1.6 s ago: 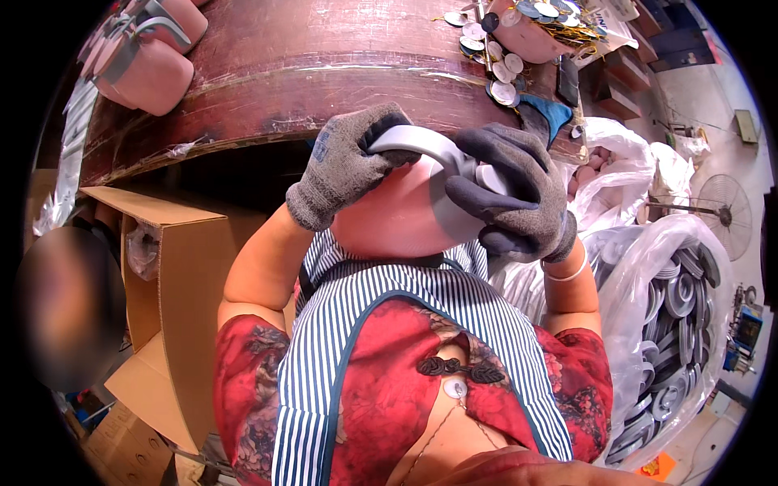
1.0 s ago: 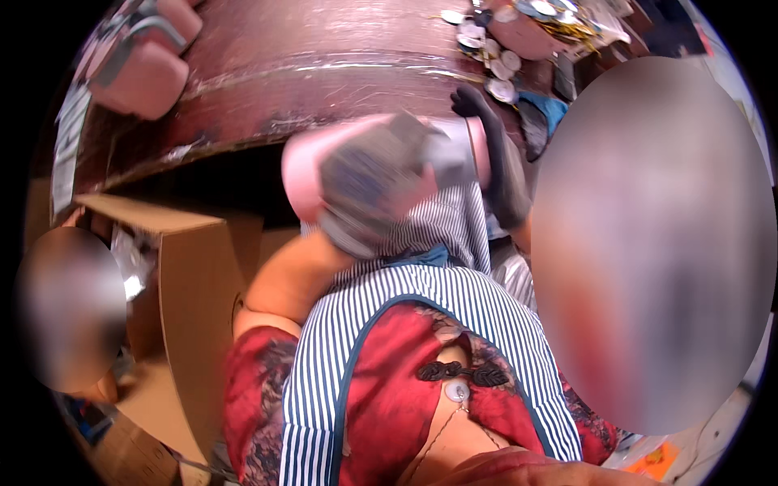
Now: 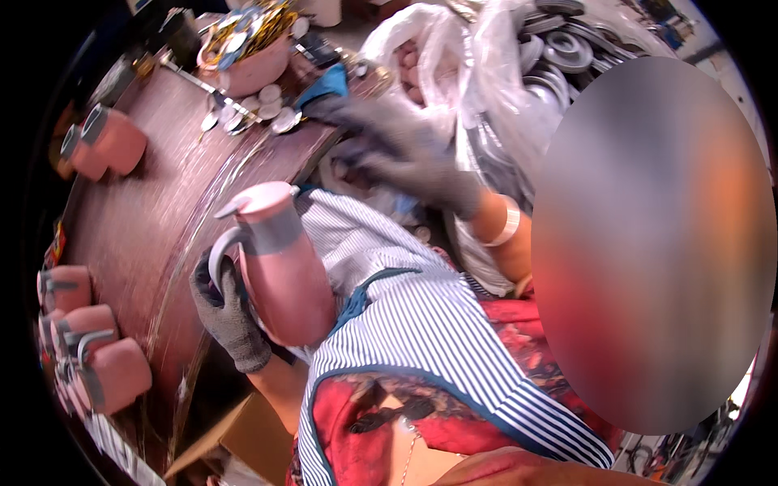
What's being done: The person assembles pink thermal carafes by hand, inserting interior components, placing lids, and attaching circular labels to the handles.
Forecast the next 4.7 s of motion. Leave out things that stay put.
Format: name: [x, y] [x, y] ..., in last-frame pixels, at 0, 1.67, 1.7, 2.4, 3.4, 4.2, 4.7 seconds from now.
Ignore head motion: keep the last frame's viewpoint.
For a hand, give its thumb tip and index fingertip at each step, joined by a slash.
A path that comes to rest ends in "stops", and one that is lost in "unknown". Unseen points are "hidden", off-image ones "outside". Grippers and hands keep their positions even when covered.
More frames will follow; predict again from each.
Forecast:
pink carafe with grey handle: [282, 273] [297, 262] [297, 262] [295, 262] [282, 266] [265, 247] [292, 252]
pink carafe lid: [260, 198] [217, 221] [217, 223] [219, 217] [208, 219] [175, 224] [214, 205]
round tag with gold string: hidden [294, 229] [293, 232] [287, 241] [206, 293] [212, 263] [254, 246]
left hand: [227, 266]/[211, 253] [263, 278]/[250, 262] [263, 277]/[250, 261] [240, 272]/[247, 265] [201, 306]/[192, 271] [204, 283]/[196, 245] [232, 241]/[221, 222]
right hand: [345, 156]/[331, 115] [285, 211]/[285, 219] [284, 214]/[284, 221] [288, 233]/[275, 225] [225, 253]/[197, 218] [491, 67]/[489, 45] [354, 204]/[348, 174]

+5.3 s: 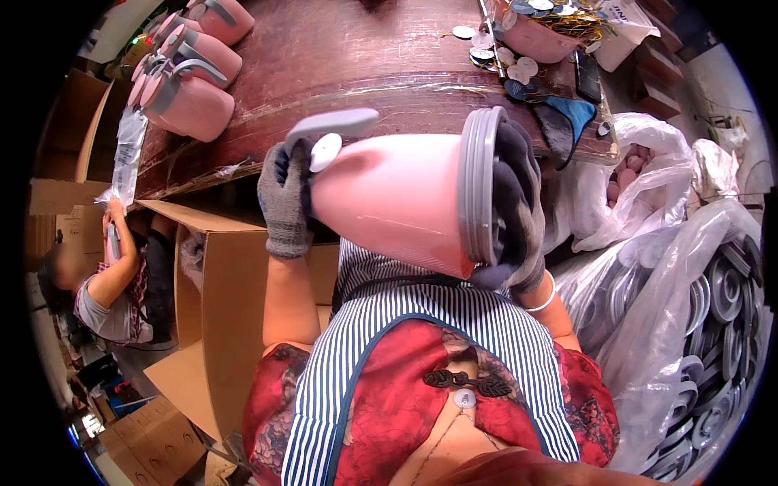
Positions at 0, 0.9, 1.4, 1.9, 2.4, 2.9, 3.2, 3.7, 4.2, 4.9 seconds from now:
pink carafe with grey handle: [389, 197] [371, 154] [206, 88] [219, 72] stops
pink carafe lid: [377, 85] [283, 79] [169, 57] [174, 51] [180, 45] [180, 45] [180, 45] hidden hidden hidden
round tag with gold string: [325, 153] [335, 155] [267, 92] [232, 61] [211, 44] stops
grey threaded base cap: [481, 188] [469, 178] hidden hidden hidden hidden hidden hidden hidden hidden
pink carafe with grey handle: outside outside outside outside outside [392, 72] [369, 149] [386, 199] [407, 171] [425, 185]
pink carafe lid: hidden hidden hidden hidden hidden [563, 106] [457, 129] [459, 175] [480, 138] [455, 114]
left hand: [296, 142]/[304, 145] [296, 137]/[276, 101] [187, 58]/[195, 36] outside outside [340, 51]/[330, 38] [346, 139]/[329, 118] [369, 146]/[362, 124] [425, 154]/[419, 133] [392, 155]/[380, 140]
right hand: [465, 274]/[484, 157] [498, 164]/[458, 158] [528, 207]/[529, 207] [518, 191]/[526, 192] [521, 209]/[532, 202] [587, 107]/[596, 79] [473, 128]/[490, 73] [448, 233]/[435, 152] [470, 154]/[471, 106] [466, 114]/[443, 96]

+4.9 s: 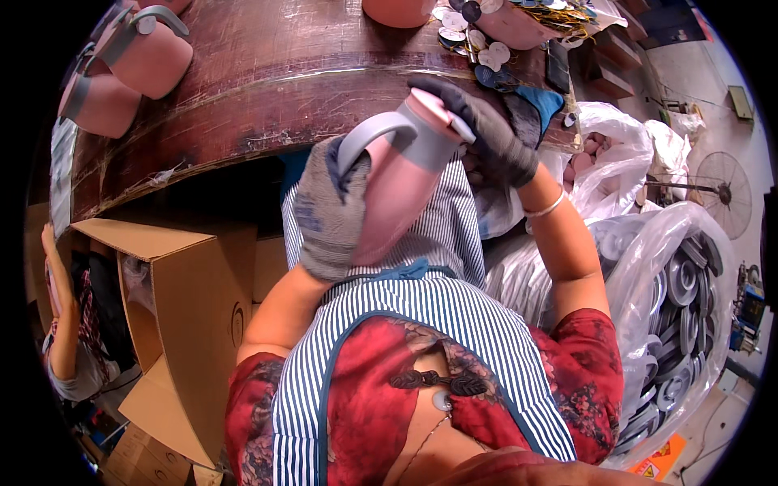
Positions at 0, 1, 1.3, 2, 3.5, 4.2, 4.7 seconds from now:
pink carafe with grey handle: [395, 188] [369, 187] [374, 189] [372, 192] [365, 184] [354, 166] [375, 174]
pink carafe lid: [435, 112] [383, 102] [353, 97] [362, 99] [371, 93] [330, 81] [381, 80]
round tag with gold string: hidden [475, 107] [481, 109] [440, 109] [397, 108] [302, 60] [353, 131]
round tag with gold string: hidden hidden [437, 125] [454, 145] [415, 154] stops
left hand: [359, 156]/[344, 138] [332, 176]/[332, 162] [347, 182]/[341, 169] [331, 189]/[337, 160] [303, 113]/[340, 84] [304, 64]/[317, 38] [355, 123]/[376, 93]
right hand: [452, 115]/[420, 88] [461, 143]/[456, 126] [494, 107]/[500, 90] [448, 102]/[439, 89] [418, 104]/[429, 69] [602, 207]/[615, 189] [704, 298]/[720, 312]

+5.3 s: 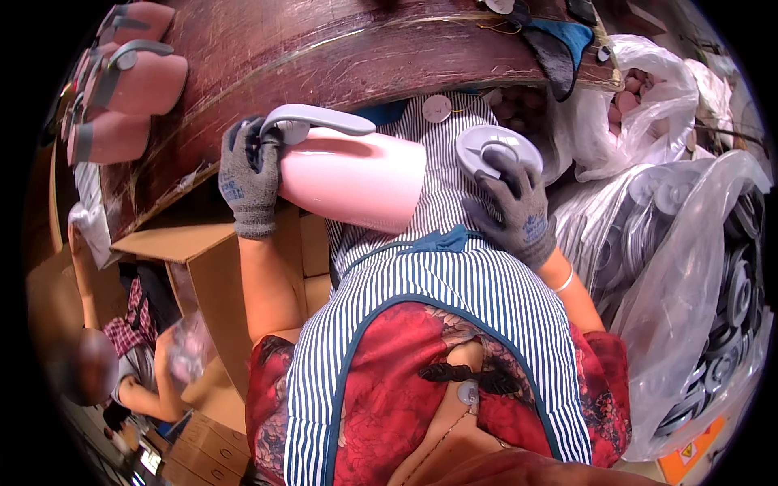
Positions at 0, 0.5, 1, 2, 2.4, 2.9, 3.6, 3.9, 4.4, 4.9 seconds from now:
pink carafe with grey handle: [346, 176] [340, 171] [370, 126] [362, 81] [329, 81] [309, 120] [380, 137] [387, 143] [228, 179] [137, 137]
round tag with gold string: [289, 129] [270, 144] [274, 122] [227, 105] [187, 120] [203, 149] [266, 126] [265, 126] [179, 155] hidden
grey threaded base cap: [498, 156] [483, 162] [496, 84] [481, 25] [479, 23] [500, 148] [499, 114] [515, 121] [323, 167] hidden
left hand: [271, 133]/[260, 118] [257, 156]/[251, 157] [256, 130]/[252, 133] [222, 149]/[189, 130] [175, 167]/[167, 157] [186, 171]/[188, 162] [243, 132]/[251, 138] [235, 138]/[238, 132] [139, 180]/[131, 147] [98, 131]/[94, 105]
right hand: [479, 198]/[485, 166] [468, 185]/[494, 140] [509, 140]/[495, 71] [497, 46]/[466, 7] [566, 38]/[507, 1] [486, 172]/[499, 131] [493, 215]/[499, 97] [507, 188]/[495, 92] [458, 136]/[449, 118] [484, 59]/[495, 35]

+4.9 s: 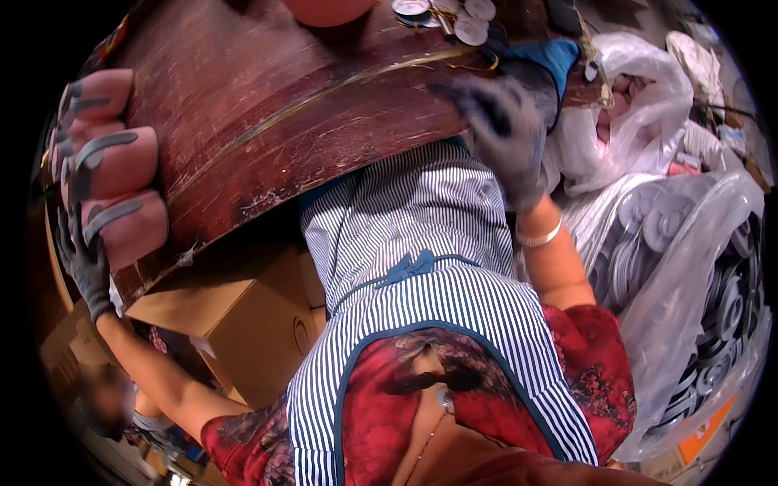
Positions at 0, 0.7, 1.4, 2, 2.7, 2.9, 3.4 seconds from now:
pink carafe with grey handle: [126, 228] [124, 247] stops
pink carafe lid: [73, 234] hidden hidden [85, 317] [85, 317] hidden hidden
pink carafe with grey handle: [328, 10] outside [246, 134] [353, 274] [378, 266] [377, 269] [340, 228]
pink carafe lid: hidden hidden [526, 165] [402, 312] [420, 280] [416, 267] [433, 185]
left hand: [88, 232]/[76, 212] outside [156, 208]/[157, 190] [333, 305]/[297, 289] [354, 281]/[324, 266] [348, 282]/[316, 263] [425, 264]/[410, 239]
right hand: [455, 114]/[465, 83] [493, 151]/[498, 146] [532, 169]/[542, 149] [432, 362]/[402, 233] [430, 301]/[380, 240] [427, 291]/[379, 224] [410, 193]/[397, 147]

